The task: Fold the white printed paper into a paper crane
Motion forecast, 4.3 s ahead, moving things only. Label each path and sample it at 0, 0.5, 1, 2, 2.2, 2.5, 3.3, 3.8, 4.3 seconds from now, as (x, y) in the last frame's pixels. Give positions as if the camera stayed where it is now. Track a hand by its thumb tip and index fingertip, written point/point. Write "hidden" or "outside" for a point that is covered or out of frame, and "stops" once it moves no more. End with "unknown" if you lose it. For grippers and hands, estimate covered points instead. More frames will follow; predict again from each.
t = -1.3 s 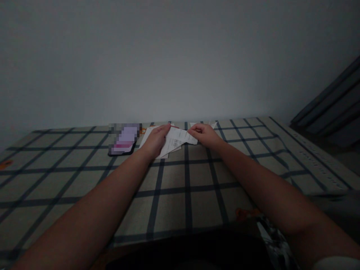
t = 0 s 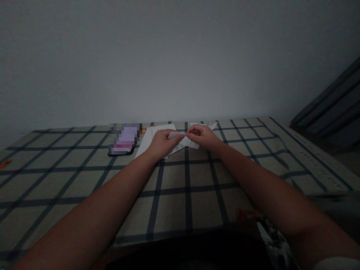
white printed paper sheet: (182, 143) (179, 135) (177, 134) (178, 138) stops
left hand: (185, 136)/(183, 137) (177, 131)/(176, 130) (176, 128)/(174, 131) (178, 131)/(176, 133) (178, 131)/(176, 132) (178, 131)/(177, 131) (181, 135)/(178, 134) (178, 134)/(177, 134) (173, 133)/(173, 132)
right hand: (186, 136)/(187, 136) (191, 131)/(192, 134) (195, 128)/(190, 128) (189, 131)/(194, 139) (190, 129)/(196, 139) (191, 126)/(193, 137) (186, 137)/(190, 141) (186, 137)/(189, 141) (189, 135)/(193, 139)

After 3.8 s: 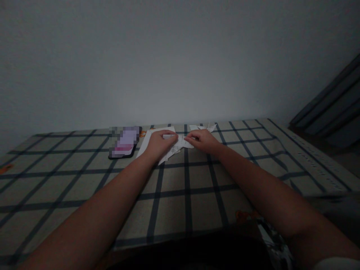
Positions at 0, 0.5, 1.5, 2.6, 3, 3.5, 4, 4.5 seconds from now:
left hand: (178, 137)/(176, 136) (172, 136)/(173, 135) (177, 133)/(175, 138) (179, 137)/(175, 143) (182, 140)/(177, 148) (183, 139)/(181, 145) (182, 140)/(184, 142) (174, 133)/(174, 134)
right hand: (185, 140)/(188, 144) (188, 137)/(192, 142) (190, 133)/(191, 137) (187, 138)/(185, 140) (187, 139)/(185, 140) (187, 140)/(187, 140) (188, 140)/(188, 141) (193, 135)/(194, 136)

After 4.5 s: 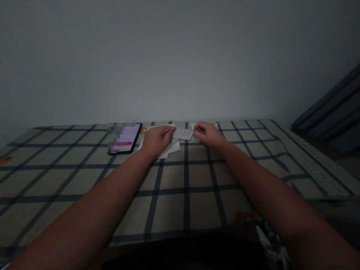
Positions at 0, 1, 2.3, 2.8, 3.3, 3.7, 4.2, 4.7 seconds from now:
white printed paper sheet: (179, 134) (179, 139) (178, 139) (180, 135) (182, 137) (183, 137) (185, 124) (182, 125)
left hand: (175, 130)/(174, 131) (178, 133)/(179, 134) (171, 132)/(172, 130) (174, 128)/(174, 131) (182, 131)/(178, 140) (187, 137)/(184, 142) (178, 130)/(183, 125) (186, 140)/(178, 118)
right hand: (194, 133)/(195, 134) (188, 136)/(187, 138) (190, 136)/(190, 138) (193, 132)/(194, 135) (189, 133)/(187, 127) (185, 137)/(186, 132) (193, 129)/(188, 126) (194, 131)/(189, 128)

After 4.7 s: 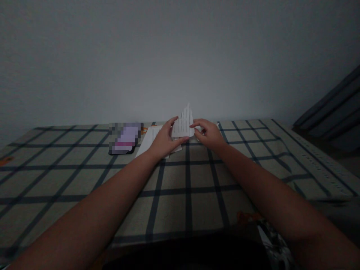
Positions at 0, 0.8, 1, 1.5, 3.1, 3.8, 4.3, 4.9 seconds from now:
white printed paper sheet: (183, 124) (183, 126) (183, 126) (176, 127) (177, 130) (179, 135) (183, 136) (181, 140)
left hand: (188, 140)/(179, 118) (174, 125)/(177, 123) (173, 124)/(173, 128) unknown
right hand: (195, 131)/(190, 128) (196, 132)/(192, 130) (196, 131)/(193, 130) (199, 132)/(198, 132) (189, 139)/(184, 136) (189, 144)/(183, 139) (190, 135)/(187, 132) (189, 132)/(186, 132)

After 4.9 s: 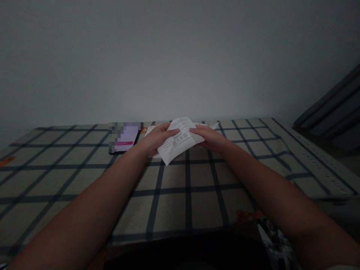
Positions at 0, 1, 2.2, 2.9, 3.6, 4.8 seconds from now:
white printed paper sheet: (180, 140) (178, 151) (179, 156) stops
left hand: (180, 132)/(182, 128) (182, 134)/(182, 130) (182, 137)/(182, 139) stops
right hand: (189, 131)/(185, 131) (184, 143)/(182, 142) (186, 137)/(186, 138) stops

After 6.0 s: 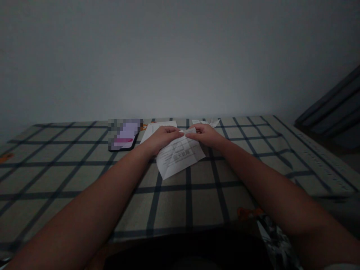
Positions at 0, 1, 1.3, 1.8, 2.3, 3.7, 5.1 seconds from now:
white printed paper sheet: (180, 152) (180, 150) (180, 151) (180, 150) (181, 148) (179, 147) (176, 135)
left hand: (184, 135)/(183, 136) (184, 136)/(184, 137) (184, 135)/(183, 137) (184, 138)/(185, 138) (184, 138)/(184, 138) (184, 138)/(184, 136) (164, 116)/(176, 124)

